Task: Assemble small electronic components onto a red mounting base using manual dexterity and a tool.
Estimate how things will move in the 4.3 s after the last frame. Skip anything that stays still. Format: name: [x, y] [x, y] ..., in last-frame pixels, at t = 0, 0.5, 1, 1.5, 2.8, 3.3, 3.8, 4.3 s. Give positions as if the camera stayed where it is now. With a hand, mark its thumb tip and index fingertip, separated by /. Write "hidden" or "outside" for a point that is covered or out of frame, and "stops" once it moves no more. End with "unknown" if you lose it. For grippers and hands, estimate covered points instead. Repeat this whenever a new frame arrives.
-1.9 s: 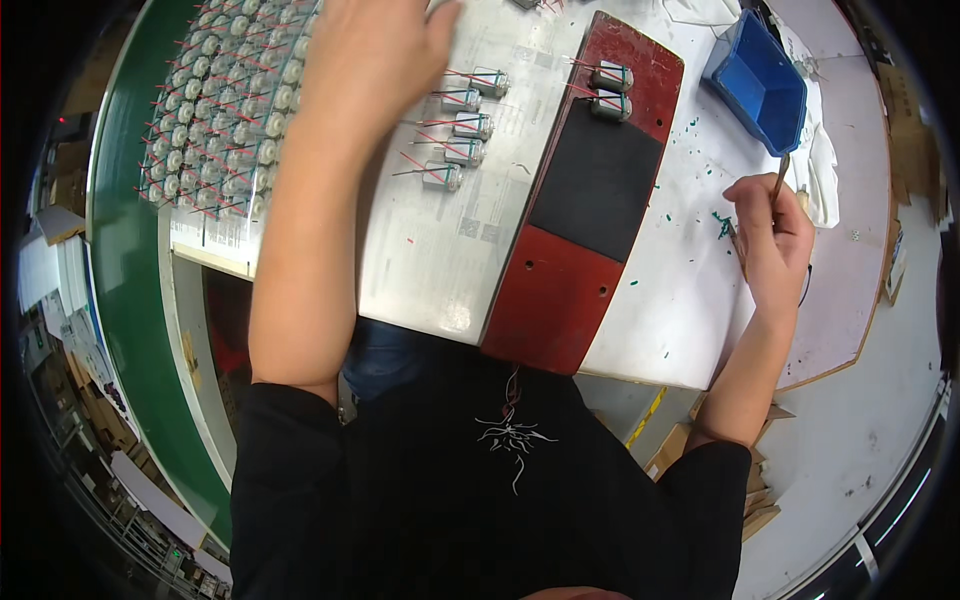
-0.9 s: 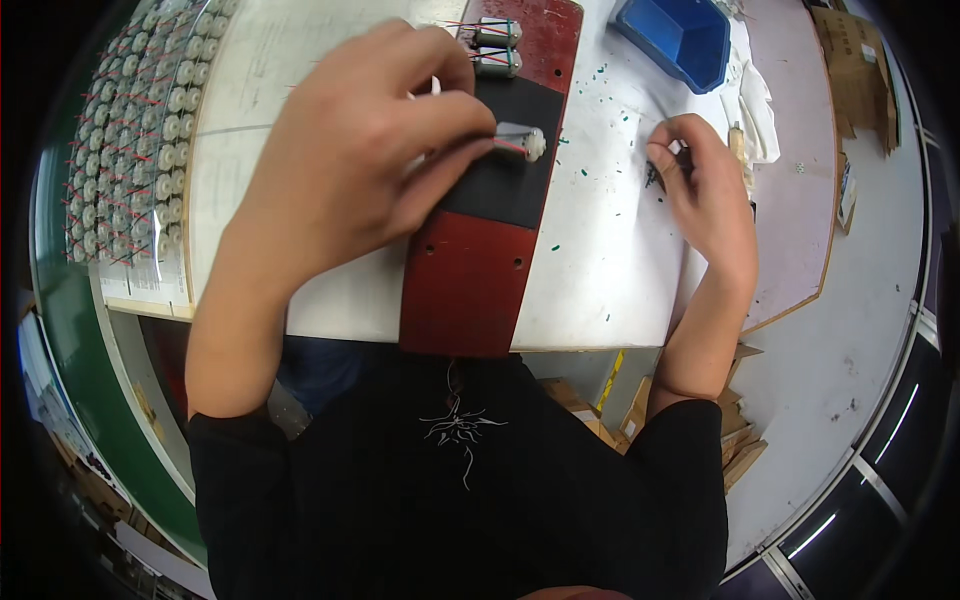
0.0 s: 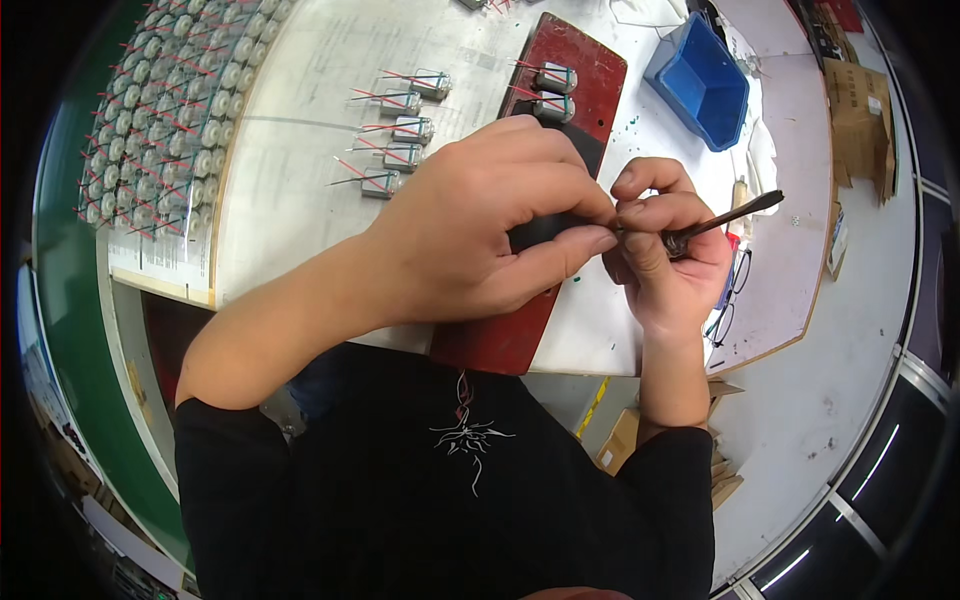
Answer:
flat screwdriver with dark handle: [702, 228] [702, 258] [727, 198] [644, 174] [646, 176] [602, 209] [587, 193] [669, 163]
tiny green plastic clip: [618, 231] [618, 259] [651, 197] [581, 197] [583, 196] [584, 198] stops
left hand: [580, 244]/[598, 218] [586, 268]/[597, 258] [562, 217]/[586, 180] [546, 208]/[564, 157] [565, 210]/[580, 168] [565, 208]/[583, 184] [578, 208]/[590, 190] [581, 211]/[588, 181]
right hand: [624, 236]/[628, 214] [614, 278]/[629, 251] [659, 202]/[659, 191] [583, 197]/[590, 184] [586, 194]/[596, 187] [614, 213]/[619, 221] [595, 188]/[625, 219] [638, 190]/[631, 208]

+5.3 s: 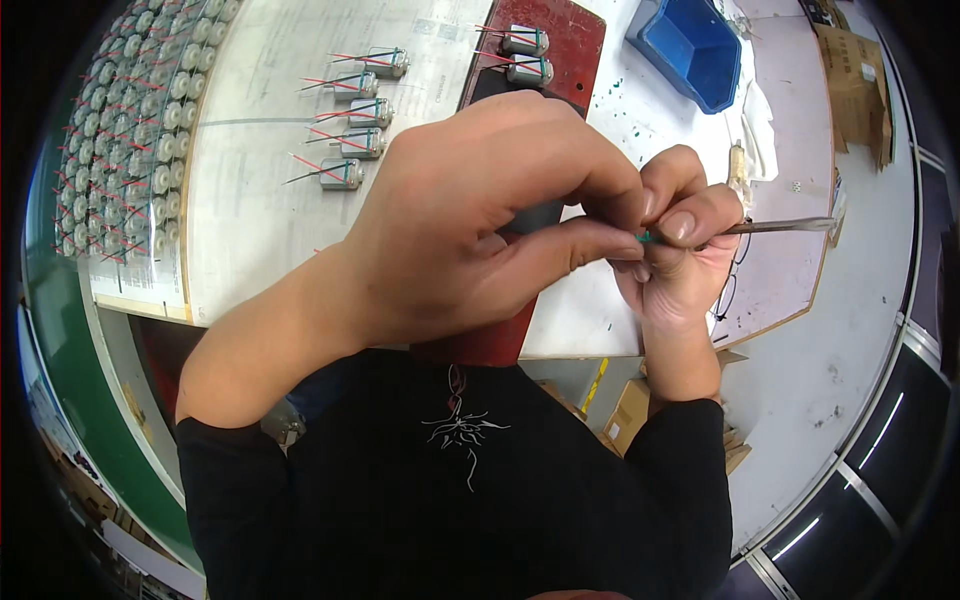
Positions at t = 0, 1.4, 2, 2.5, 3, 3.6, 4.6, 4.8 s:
flat screwdriver with dark handle: [746, 228] [720, 224] [653, 142] [653, 144] [649, 143] [642, 140] [585, 172] [573, 167]
tiny green plastic clip: [645, 237] [637, 218] [566, 165] [568, 166] [564, 164] [558, 162] hidden hidden
left hand: [600, 249]/[607, 211] [595, 230]/[603, 187] [542, 187]/[562, 135] [548, 179]/[546, 124] [546, 179]/[545, 124] [572, 168]/[586, 117] [554, 185]/[562, 159] [552, 184]/[561, 160]
right hand: [637, 260]/[677, 232] [622, 239]/[648, 206] [577, 169]/[579, 154] [572, 176]/[576, 161] [571, 174]/[576, 158] [563, 169]/[575, 155] [590, 172]/[615, 189] [584, 164]/[613, 180]

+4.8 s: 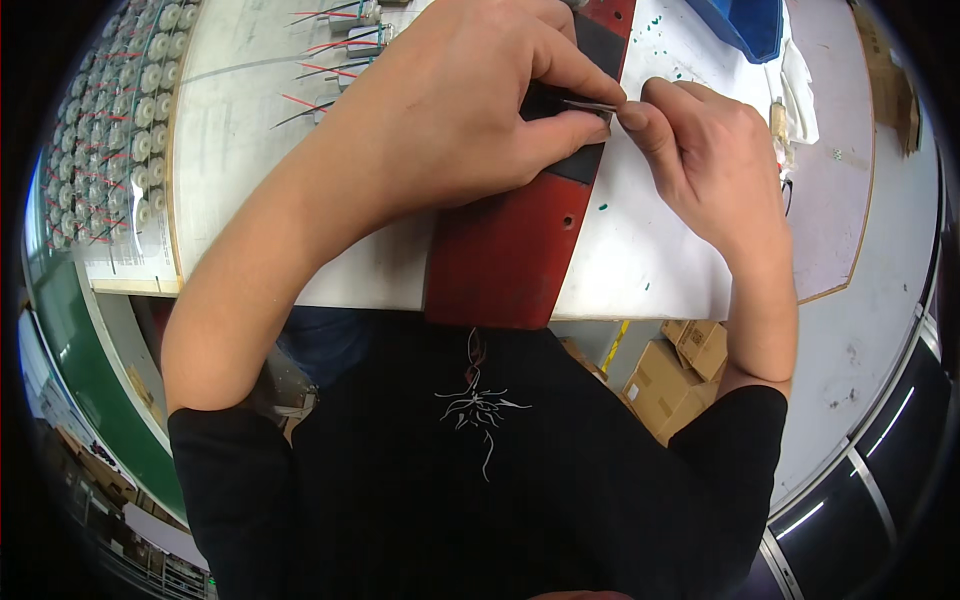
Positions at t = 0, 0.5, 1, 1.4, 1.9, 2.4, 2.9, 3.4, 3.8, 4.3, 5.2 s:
flat screwdriver with dark handle: [612, 108] [602, 100] [600, 100] [600, 105] [597, 105] [608, 124] [750, 102] [686, 117] [733, 93] [755, 102] [653, 66]
small silver motor with wires: [593, 112] [594, 112] [592, 114] [595, 115] [592, 113] [593, 114] [578, 26] [577, 14] stops
small silver motor with wires: hidden hidden hidden hidden hidden hidden hidden hidden hidden outside [555, 92]
left hand: [594, 120]/[602, 95] [595, 118]/[605, 99] [592, 120]/[601, 98] [591, 124]/[600, 106] [591, 123]/[604, 108] [588, 126]/[609, 102] [543, 45]/[576, 19] outside outside outside [534, 119]/[554, 34]
right hand: [625, 104]/[655, 125] [615, 96]/[654, 144] [609, 92]/[666, 166] [611, 97]/[663, 161] [609, 100]/[651, 155] [626, 112]/[651, 158] [712, 116]/[724, 108] [690, 142]/[699, 133] [704, 99]/[706, 87] [697, 104]/[703, 83] [587, 96]/[578, 80]

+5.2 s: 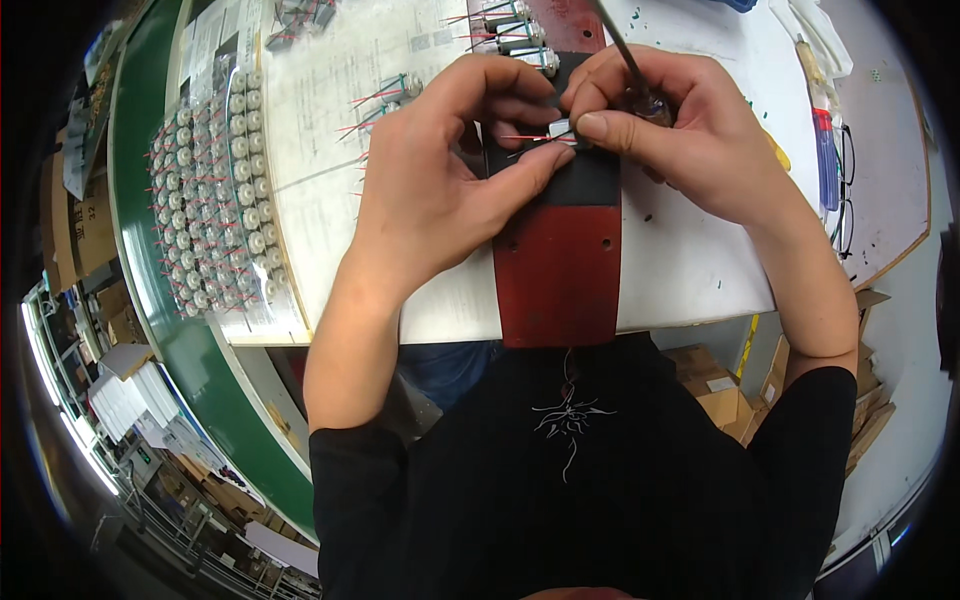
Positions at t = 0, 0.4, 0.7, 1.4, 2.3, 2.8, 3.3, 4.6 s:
flat screwdriver with dark handle: [634, 72] [687, 76] [695, 85] [708, 114] [656, 71] [615, 72] [617, 76] [636, 80]
small silver motor with wires: [562, 132] [571, 138] [564, 153] [542, 197] [572, 135] [567, 136] [570, 134] [562, 136]
tiny green plastic clip: [574, 135] [630, 143] [632, 155] [625, 187] [603, 131] [580, 135] [584, 133] hidden
left hand: [554, 161]/[538, 83] [562, 166]/[555, 113] [586, 181]/[587, 139] [578, 199]/[588, 161] [560, 153]/[549, 84] [567, 153]/[549, 87] [569, 153]/[554, 81] [567, 137]/[544, 78]
right hand: [586, 128]/[578, 113] [645, 121]/[627, 117] [661, 140]/[640, 125] [655, 199]/[644, 158] [615, 125]/[608, 102] [582, 133]/[584, 129] [602, 128]/[601, 120] [599, 119]/[588, 84]

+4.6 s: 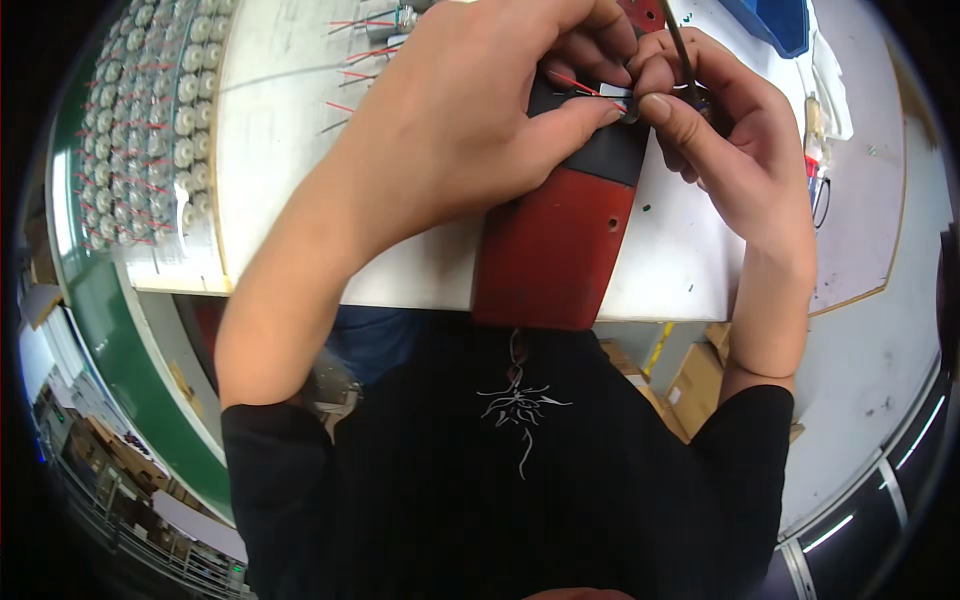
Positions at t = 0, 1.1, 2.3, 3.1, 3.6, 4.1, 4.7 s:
flat screwdriver with dark handle: [689, 75] [704, 65] [623, 88] [623, 87] [619, 87] [820, 118] [795, 130]
small silver motor with wires: [617, 99] [623, 108] [617, 108] [618, 106] [619, 109] [624, 73] [611, 53]
slim yellow-handled knife: hidden hidden hidden hidden hidden [757, 164] [759, 128]
left hand: [618, 103]/[610, 36] [625, 113]/[639, 76] [622, 114]/[636, 84] [619, 115]/[635, 85] [619, 115]/[634, 87] [611, 97]/[667, 68] [555, 58]/[594, 26]
right hand: [641, 97]/[632, 61] [670, 83]/[672, 70] [635, 94]/[664, 125] [640, 91]/[654, 110] [641, 96]/[656, 115] [776, 116]/[781, 111] [767, 156]/[778, 142]

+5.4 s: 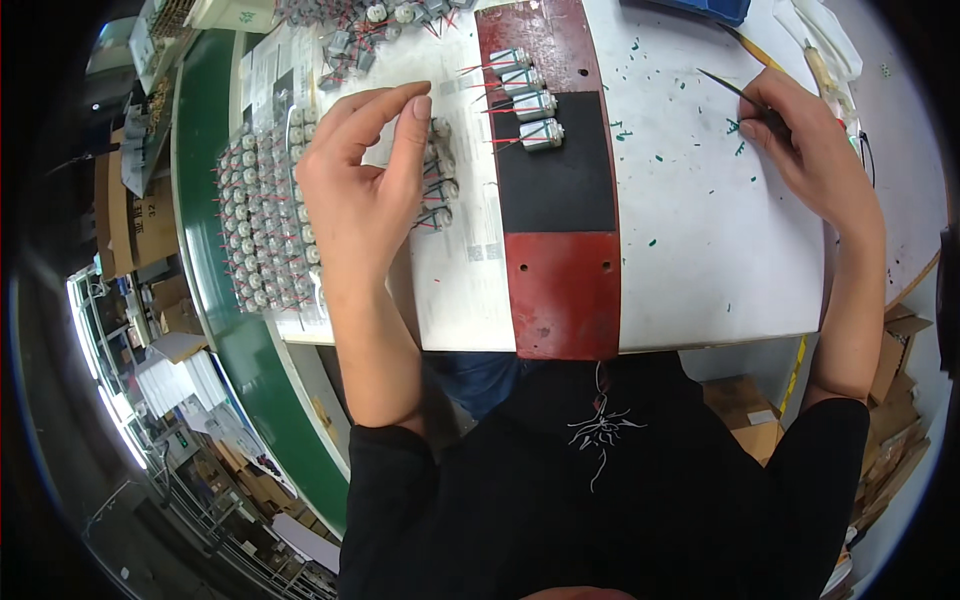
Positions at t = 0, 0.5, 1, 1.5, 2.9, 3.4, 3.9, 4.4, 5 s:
flat screwdriver with dark handle: [747, 99] [743, 99] [794, 68] [666, 142] [657, 111] [630, 114] [603, 124] [615, 116] [664, 92]
small silver motor with wires: hidden [396, 13] [577, 185] [576, 175] [583, 177] [583, 176] [569, 178] [578, 175] [591, 175]
left hand: [421, 100]/[418, 83] [407, 7]/outside [566, 205]/[574, 160] [583, 224]/[575, 188] [563, 202]/[558, 169] [571, 196]/[556, 146] [569, 199]/[550, 149] [574, 196]/[557, 142] [590, 188]/[583, 159]
right hand: [748, 120]/[760, 113] [744, 113]/[744, 104] [747, 96]/[745, 85] [603, 215]/[595, 187] [626, 148]/[616, 137] [598, 162]/[598, 152] [558, 162]/[562, 148] [589, 167]/[607, 164] [629, 152]/[641, 139]

